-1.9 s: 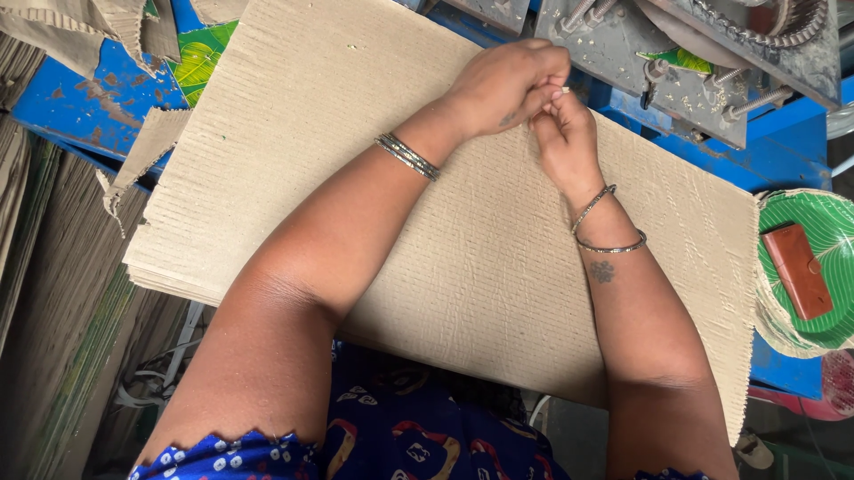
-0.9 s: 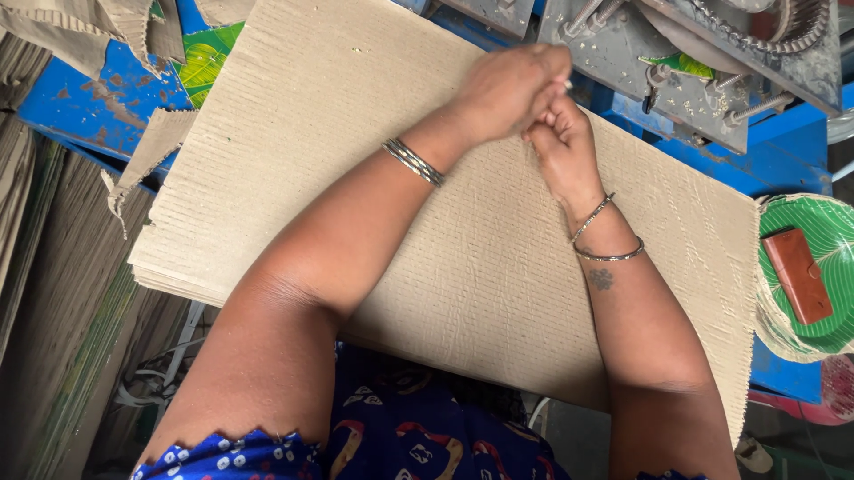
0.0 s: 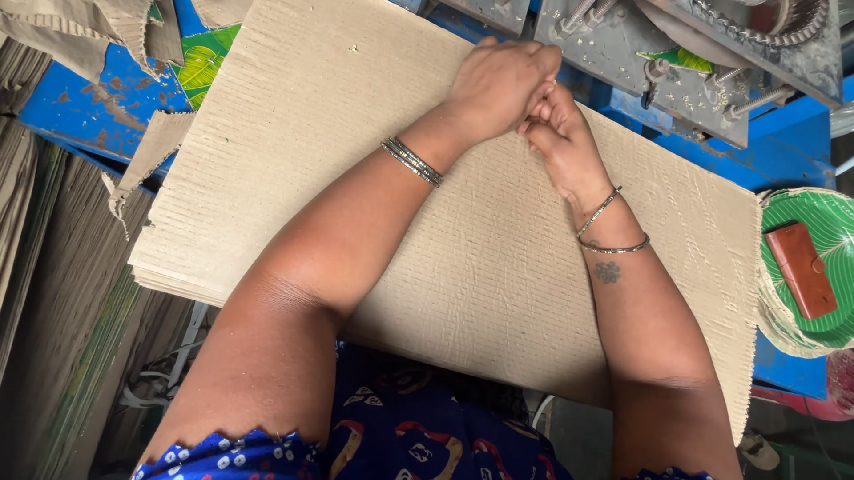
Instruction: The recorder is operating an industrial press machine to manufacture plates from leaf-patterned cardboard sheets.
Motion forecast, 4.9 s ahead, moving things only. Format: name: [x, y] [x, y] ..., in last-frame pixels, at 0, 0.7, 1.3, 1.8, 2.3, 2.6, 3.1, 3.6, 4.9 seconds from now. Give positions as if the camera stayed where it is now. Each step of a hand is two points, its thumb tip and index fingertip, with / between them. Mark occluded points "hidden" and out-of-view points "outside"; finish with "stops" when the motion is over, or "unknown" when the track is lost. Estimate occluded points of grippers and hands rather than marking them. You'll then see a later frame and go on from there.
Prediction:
left hand: [547, 82]/[539, 76] [539, 80]/[534, 70] [547, 91]/[541, 82] [561, 100]/[550, 94] [552, 88]/[545, 80] [540, 77]/[534, 68] [560, 97]/[549, 93] [537, 80]/[529, 70] [548, 77]/[537, 71]
right hand: [525, 126]/[525, 100] [527, 122]/[520, 90] [533, 118]/[526, 100] [534, 126]/[531, 91] [535, 126]/[530, 105] [531, 125]/[523, 83] [532, 124]/[527, 104] [530, 124]/[524, 77] [536, 128]/[520, 99]

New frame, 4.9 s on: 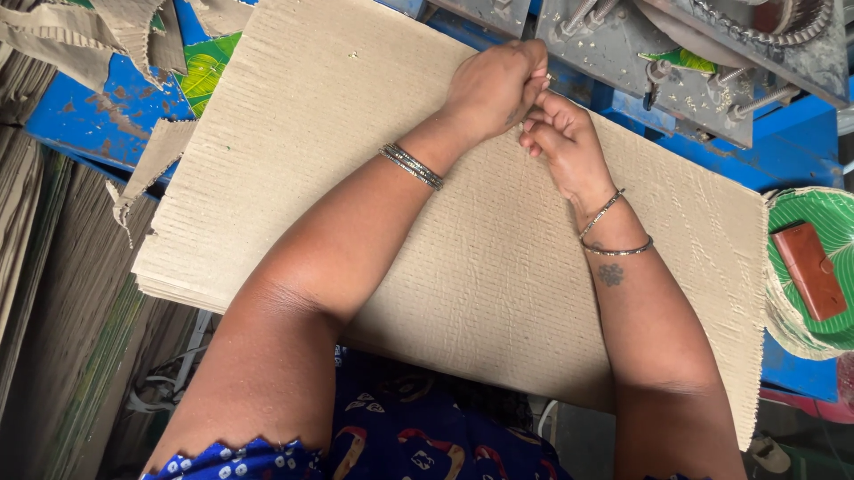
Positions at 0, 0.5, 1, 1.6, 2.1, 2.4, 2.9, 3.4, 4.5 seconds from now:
tiny cardboard scrap: [548, 76] [549, 81] [549, 93] [549, 100] [546, 94] [545, 91] [543, 86] [536, 80] [552, 89]
left hand: [542, 79]/[531, 73] [544, 85]/[535, 80] [541, 95]/[537, 87] [541, 100]/[536, 93] [538, 96]/[535, 84] [536, 95]/[533, 83] [533, 89]/[530, 77] [526, 83]/[524, 73] [541, 99]/[538, 86]
right hand: [532, 129]/[515, 101] [532, 126]/[520, 110] [535, 126]/[521, 105] [536, 125]/[524, 103] [535, 124]/[521, 98] [535, 124]/[520, 96] [534, 126]/[518, 89] [532, 125]/[519, 83] [530, 124]/[521, 106]

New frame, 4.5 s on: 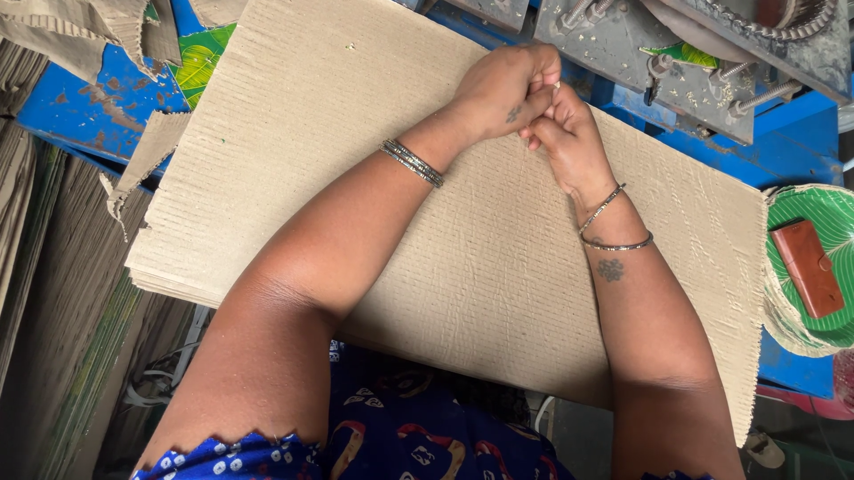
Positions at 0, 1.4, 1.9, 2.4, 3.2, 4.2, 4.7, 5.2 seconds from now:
tiny cardboard scrap: [556, 85] [558, 87] [559, 82] [550, 70] [538, 62] [558, 86] stops
left hand: [545, 95]/[543, 82] [550, 94]/[546, 81] [551, 91]/[547, 76] [539, 76]/[536, 63] [529, 63]/[525, 55] [547, 93]/[544, 80] stops
right hand: [534, 120]/[525, 102] [535, 123]/[528, 95] [533, 124]/[528, 96] [527, 125]/[517, 93] [529, 124]/[526, 68] [534, 121]/[526, 92] stops

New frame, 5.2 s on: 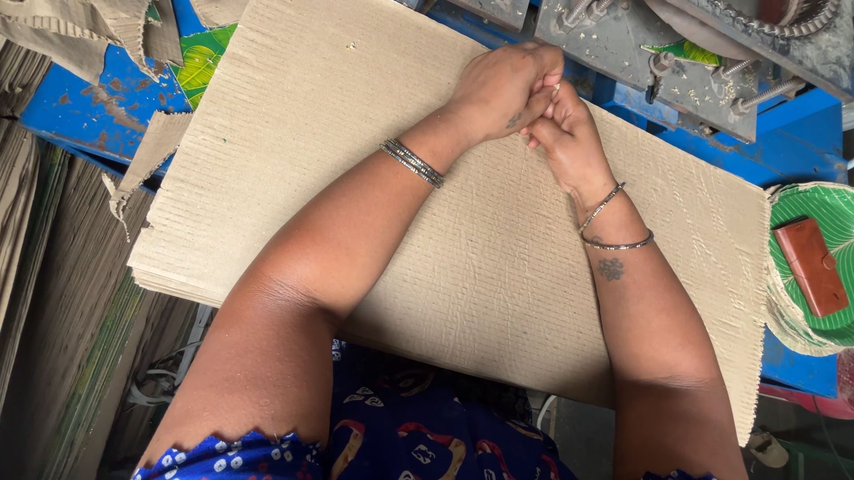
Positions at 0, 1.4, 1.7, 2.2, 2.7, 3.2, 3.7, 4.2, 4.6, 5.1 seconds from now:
right hand: [531, 122]/[526, 93] [522, 127]/[521, 105] [528, 128]/[521, 93] [532, 129]/[525, 97] [532, 130]/[525, 91] [532, 129]/[523, 83] [529, 126]/[526, 71] [529, 126]/[526, 73] [533, 125]/[528, 95] [533, 126]/[524, 89]

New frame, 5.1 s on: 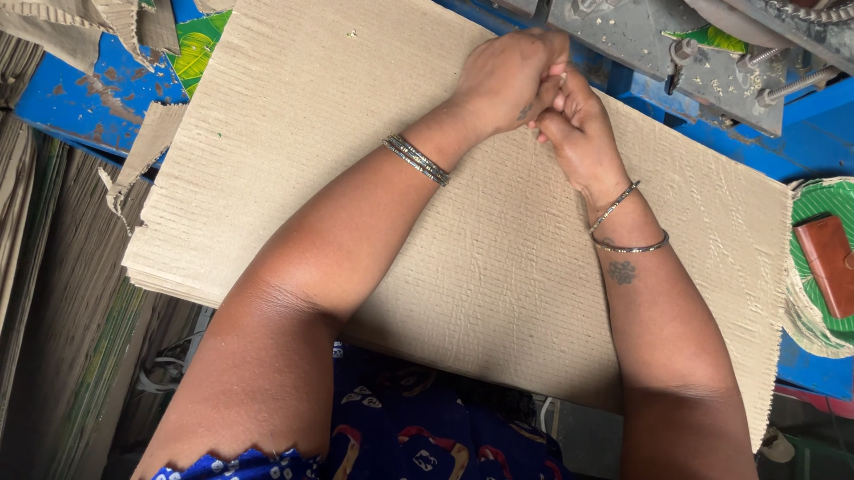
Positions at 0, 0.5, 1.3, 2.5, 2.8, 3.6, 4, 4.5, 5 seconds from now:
left hand: [553, 79]/[549, 67] [559, 86]/[553, 74] [553, 76]/[550, 63] [560, 86]/[553, 78] [559, 86]/[551, 78] [554, 93]/[548, 93] [557, 91]/[553, 87] [552, 86]/[547, 79] [556, 90]/[550, 80]
right hand: [542, 117]/[533, 77] [541, 116]/[537, 87] [538, 113]/[531, 83] [537, 114]/[536, 77] [540, 117]/[538, 79] [532, 120]/[533, 64] [537, 120]/[547, 53] [535, 121]/[542, 55] [538, 122]/[537, 77]

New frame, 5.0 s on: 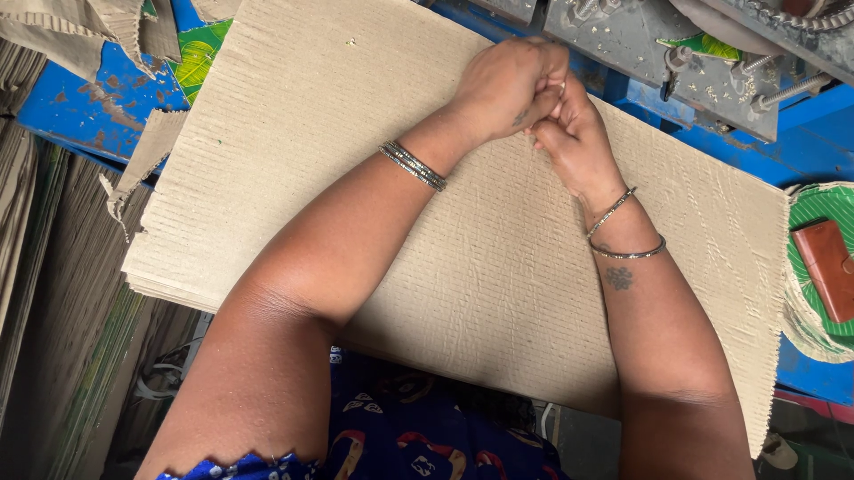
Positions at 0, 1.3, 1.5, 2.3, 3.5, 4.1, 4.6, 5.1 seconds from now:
tiny cardboard scrap: [562, 85] [536, 60] [547, 69] [555, 66] [565, 74] [553, 58] [550, 56] [567, 85]
left hand: [551, 93]/[545, 83] [530, 69]/[524, 58] [540, 79]/[532, 72] [543, 73]/[541, 67] [556, 79]/[549, 74] [543, 64]/[537, 59] [539, 66]/[534, 58] [556, 97]/[551, 85]
right hand: [534, 125]/[532, 80] [524, 131]/[534, 63] [524, 125]/[535, 58] [535, 122]/[546, 56] [537, 119]/[546, 49] [530, 121]/[548, 49] [536, 125]/[546, 60] [542, 115]/[537, 78]

